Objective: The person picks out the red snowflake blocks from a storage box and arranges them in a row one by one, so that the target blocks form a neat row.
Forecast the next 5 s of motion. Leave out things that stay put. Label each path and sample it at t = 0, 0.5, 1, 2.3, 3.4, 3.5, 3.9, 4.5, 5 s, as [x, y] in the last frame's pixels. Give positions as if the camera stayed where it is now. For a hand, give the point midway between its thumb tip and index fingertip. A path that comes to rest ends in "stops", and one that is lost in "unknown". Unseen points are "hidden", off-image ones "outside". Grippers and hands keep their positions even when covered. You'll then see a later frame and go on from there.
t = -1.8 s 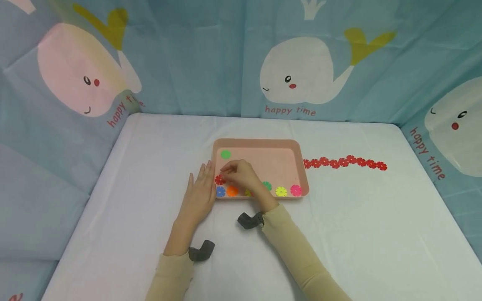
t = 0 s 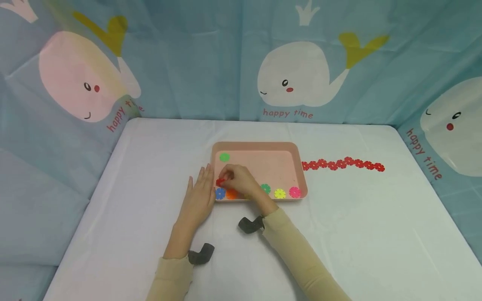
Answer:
red snowflake block: [221, 181] [229, 178] [246, 176] [276, 172] [303, 169] [306, 168] [318, 173] [337, 174] [346, 174]
right hand: [215, 183] [225, 177] [242, 175] [272, 170] [301, 166] [304, 166] [317, 170] [337, 171] [345, 171]

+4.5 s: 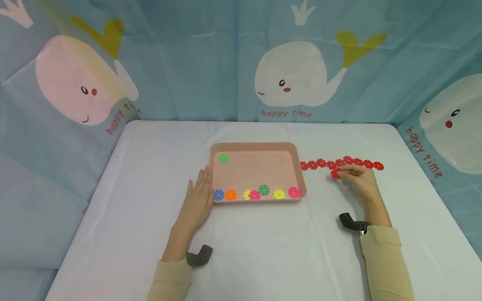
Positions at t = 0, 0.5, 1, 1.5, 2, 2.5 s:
red snowflake block: [336, 173] [346, 173] [361, 174] [377, 171] [387, 169] [390, 170]
right hand: [336, 171] [344, 171] [363, 171] [378, 170] [388, 168] [393, 171]

